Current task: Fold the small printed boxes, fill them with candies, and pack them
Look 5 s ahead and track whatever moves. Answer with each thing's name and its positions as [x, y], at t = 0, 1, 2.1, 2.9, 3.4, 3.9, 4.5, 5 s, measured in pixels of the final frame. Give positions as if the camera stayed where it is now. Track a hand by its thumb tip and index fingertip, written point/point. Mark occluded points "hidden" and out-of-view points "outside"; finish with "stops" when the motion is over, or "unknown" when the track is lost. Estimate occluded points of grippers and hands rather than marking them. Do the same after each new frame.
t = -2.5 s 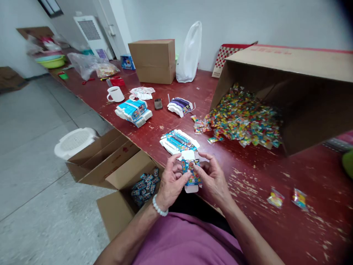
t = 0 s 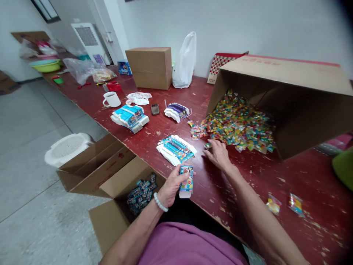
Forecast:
small blue printed candy box: [186, 181] [192, 189] [188, 186] [188, 189] [189, 189] [186, 189] [183, 187] [175, 183]
colorful candy packet: [208, 146] [201, 172] hidden hidden hidden hidden hidden hidden
left hand: [191, 173]/[190, 167] [195, 197]/[194, 180] [189, 170]/[194, 174] [189, 170]/[196, 171] [191, 170]/[200, 182] [188, 173]/[197, 175] [185, 172]/[191, 172] [174, 165]/[180, 166]
right hand: [205, 150]/[205, 144] [204, 168]/[204, 169] [198, 180]/[195, 183] [196, 180]/[194, 180] [192, 178]/[192, 179] unknown

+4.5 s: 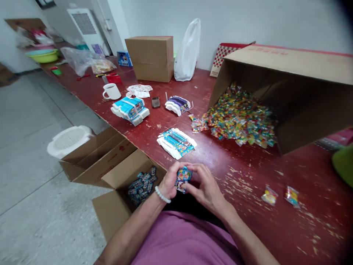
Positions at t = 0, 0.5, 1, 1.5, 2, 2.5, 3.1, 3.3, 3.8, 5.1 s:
small blue printed candy box: [183, 178] [174, 174] hidden hidden hidden hidden hidden hidden hidden hidden
small blue printed candy box: [178, 142] [178, 142] [179, 143] [185, 179] [189, 176] [192, 166] [192, 179] [190, 181] [188, 179] [189, 177]
left hand: [184, 163]/[190, 164] [174, 157]/[180, 159] unknown
right hand: [185, 183]/[186, 170] [174, 182]/[174, 158] [186, 146]/[194, 142] [192, 158]/[191, 158] [195, 173]/[190, 165] [197, 162]/[197, 157] [197, 161]/[197, 163] [196, 163]/[196, 160] [197, 165]/[197, 171] [196, 130]/[194, 126]

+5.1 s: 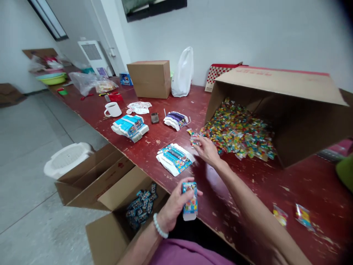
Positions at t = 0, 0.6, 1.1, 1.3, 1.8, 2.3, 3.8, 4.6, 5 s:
small blue printed candy box: [190, 200] [172, 216] [169, 212] [172, 204] [192, 205] [188, 207] [183, 216] hidden hidden
colorful candy packet: [195, 141] [200, 149] [207, 160] [206, 164] [199, 202] hidden hidden hidden hidden
left hand: [194, 191]/[192, 181] [173, 221]/[172, 206] [169, 222]/[175, 209] [177, 207]/[178, 195] [196, 218]/[198, 202] [186, 188]/[196, 195] [187, 191]/[197, 190] [141, 186]/[141, 182] [156, 180]/[154, 169]
right hand: [194, 146]/[192, 142] [203, 154]/[199, 152] [210, 160]/[211, 159] [208, 165]/[208, 165] [203, 199]/[197, 189] [206, 196]/[203, 193] [189, 204]/[188, 206] [186, 164]/[192, 158] [190, 159]/[194, 162]

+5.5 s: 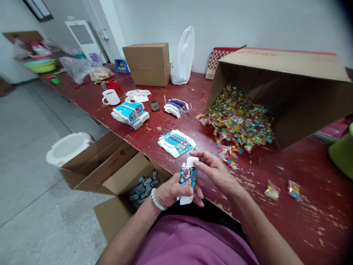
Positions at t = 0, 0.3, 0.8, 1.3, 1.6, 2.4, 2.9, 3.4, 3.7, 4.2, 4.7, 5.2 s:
small blue printed candy box: [188, 180] [189, 177] [200, 175] [197, 183] [191, 184] [188, 180] [194, 172] [187, 171] [193, 171] [202, 185] [195, 180] [195, 183]
colorful candy packet: hidden hidden hidden hidden hidden hidden [222, 148] [217, 151] [209, 166] [209, 168] hidden hidden
left hand: [194, 190]/[202, 189] [204, 183]/[203, 183] [200, 176]/[189, 158] [198, 171]/[196, 169] [192, 168]/[190, 165] [184, 161]/[197, 167] [200, 168]/[197, 160] [189, 165]/[182, 157] [191, 170]/[183, 162] [206, 193]/[205, 178] [195, 165]/[203, 169] [195, 164]/[201, 166]
right hand: [194, 163]/[190, 158] [196, 173]/[191, 173] [204, 167]/[205, 159] [202, 167]/[201, 163] [198, 167]/[198, 169] [192, 168]/[189, 171] [217, 152]/[217, 147] [219, 151]/[218, 150] [211, 164]/[214, 159] [214, 166]/[213, 163] [210, 174]/[207, 169] [202, 171]/[200, 166]

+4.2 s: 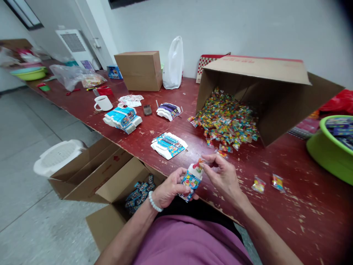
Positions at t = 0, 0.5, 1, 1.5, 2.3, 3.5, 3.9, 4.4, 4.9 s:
small blue printed candy box: [190, 183] [184, 179] [184, 182] [184, 182] [173, 179] hidden hidden hidden hidden
small blue printed candy box: hidden [170, 144] [170, 144] [170, 144] [170, 144] [181, 185] [180, 178] [184, 172] [183, 183]
left hand: [194, 190]/[194, 176] [184, 164]/[192, 168] [184, 163]/[190, 165] [180, 161]/[193, 164] [172, 163]/[177, 164] [180, 184]/[194, 187] [191, 183]/[193, 181] [188, 175]/[178, 158] [185, 171]/[184, 170]
right hand: [202, 165]/[201, 161] [198, 172]/[195, 168] [191, 170]/[189, 165] [186, 169]/[189, 171] [173, 190]/[169, 167] [183, 164]/[181, 163] [186, 174]/[180, 170] [191, 165]/[191, 157] [188, 168]/[190, 167]

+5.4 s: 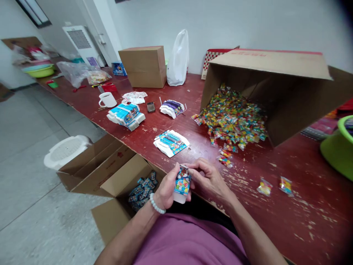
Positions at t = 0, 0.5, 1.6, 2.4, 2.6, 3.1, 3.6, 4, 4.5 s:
small blue printed candy box: [182, 183] [186, 180] [180, 176] [183, 174] [184, 183] [184, 176] [181, 176] [181, 179] [180, 180]
colorful candy packet: [225, 161] [225, 161] [218, 160] [189, 165] [186, 167] hidden hidden hidden hidden
left hand: [179, 162]/[193, 168] [183, 163]/[196, 173] [183, 171]/[181, 163] [184, 181]/[179, 172] [189, 187]/[188, 174] [190, 182]/[191, 168] [182, 163]/[185, 164] [183, 161]/[190, 163] [179, 160]/[191, 164]
right hand: [190, 170]/[189, 172] [189, 166]/[190, 168] [222, 161]/[224, 160] [193, 161]/[193, 158] [190, 163]/[188, 160] [189, 163]/[187, 165] [188, 170]/[186, 171] [188, 171]/[187, 171] [185, 170]/[184, 172]

